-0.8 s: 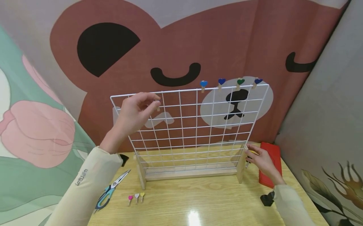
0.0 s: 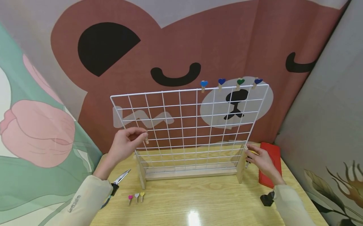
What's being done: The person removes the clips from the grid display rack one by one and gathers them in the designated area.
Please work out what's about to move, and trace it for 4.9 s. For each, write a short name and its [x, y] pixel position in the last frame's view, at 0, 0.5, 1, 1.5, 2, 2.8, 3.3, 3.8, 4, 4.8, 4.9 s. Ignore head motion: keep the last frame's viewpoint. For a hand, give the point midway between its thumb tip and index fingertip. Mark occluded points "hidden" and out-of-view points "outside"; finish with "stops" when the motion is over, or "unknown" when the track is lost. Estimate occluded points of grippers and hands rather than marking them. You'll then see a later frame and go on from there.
light blue heart clip: [146, 139] [133, 151] [125, 161] [126, 177] [125, 191] [124, 198] stops
left hand: [148, 135] [135, 146] [127, 157] [127, 174] [126, 188] [124, 198] [125, 197] [121, 189] [130, 182] [173, 131] [177, 126]

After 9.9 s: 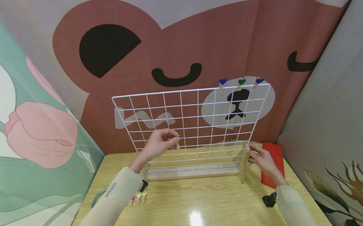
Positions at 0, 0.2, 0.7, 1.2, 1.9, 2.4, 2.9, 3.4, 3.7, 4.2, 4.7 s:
medium blue heart clip: [178, 144] [175, 152] [164, 168] [153, 186] [146, 205] [145, 209] stops
left hand: [181, 139] [178, 148] [167, 165] [156, 181] [149, 201] [147, 207] [145, 208] [145, 207] [145, 206] [143, 203] [151, 175]

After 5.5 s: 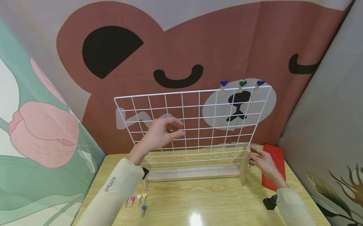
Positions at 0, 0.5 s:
left hand: [185, 131] [199, 104]

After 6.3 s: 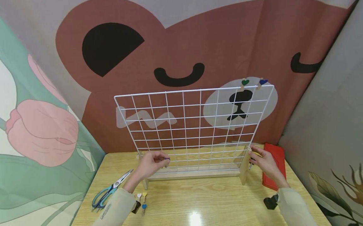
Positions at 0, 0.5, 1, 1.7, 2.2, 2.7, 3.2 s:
dark blue heart clip: [167, 161] [156, 177] [146, 190] [139, 208] [138, 211] stops
left hand: [171, 161] [159, 175] [149, 187] [141, 204] [139, 209] stops

